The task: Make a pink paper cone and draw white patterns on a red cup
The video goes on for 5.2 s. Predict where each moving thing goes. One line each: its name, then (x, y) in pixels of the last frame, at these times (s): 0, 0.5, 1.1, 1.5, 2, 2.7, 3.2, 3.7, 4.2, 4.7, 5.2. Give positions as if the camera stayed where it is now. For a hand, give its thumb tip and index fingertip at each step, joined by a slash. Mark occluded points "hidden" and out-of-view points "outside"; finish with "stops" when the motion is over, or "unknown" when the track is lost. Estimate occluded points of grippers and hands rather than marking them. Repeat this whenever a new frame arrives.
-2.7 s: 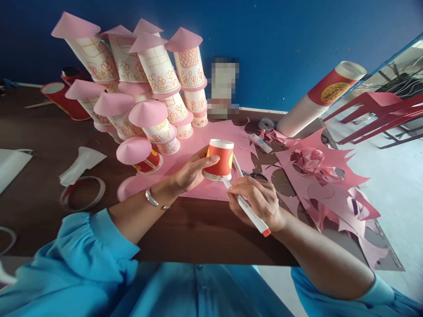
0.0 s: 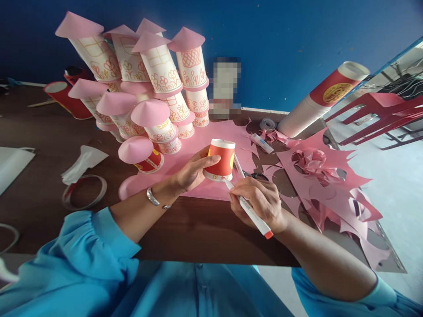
left hand: (221, 156)/(228, 155) (220, 155)/(227, 158) (220, 155)/(225, 158) (221, 155)/(227, 156) (219, 155)/(226, 156) (220, 155)/(226, 156) (223, 158)/(229, 154) (224, 158)/(231, 156) (224, 157)/(230, 155) (226, 163)/(233, 158) (222, 159)/(231, 156)

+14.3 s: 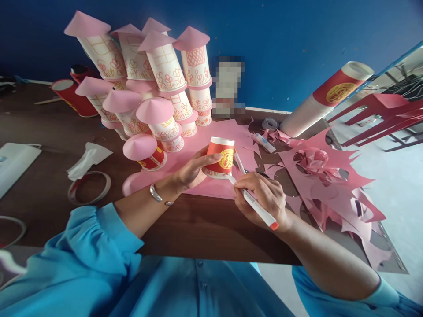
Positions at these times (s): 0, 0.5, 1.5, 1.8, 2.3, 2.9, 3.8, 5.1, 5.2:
white marker with red end: (254, 203) (251, 206) (252, 204) (252, 204) (251, 205) (251, 204) (262, 207) (252, 207) (252, 207)
left hand: (220, 154)/(228, 153) (219, 155)/(227, 153) (225, 161)/(231, 156) (224, 159)/(232, 154) (225, 160)/(231, 154) (227, 162)/(231, 156) (222, 154)/(229, 150) stops

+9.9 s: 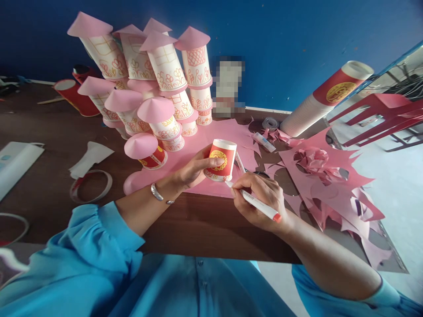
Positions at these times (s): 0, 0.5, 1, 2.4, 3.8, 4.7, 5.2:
left hand: (225, 161)/(229, 156) (226, 161)/(228, 156) (227, 161)/(228, 156) (227, 162)/(230, 156) (217, 148)/(226, 142) (220, 152)/(227, 152) (221, 155)/(229, 153)

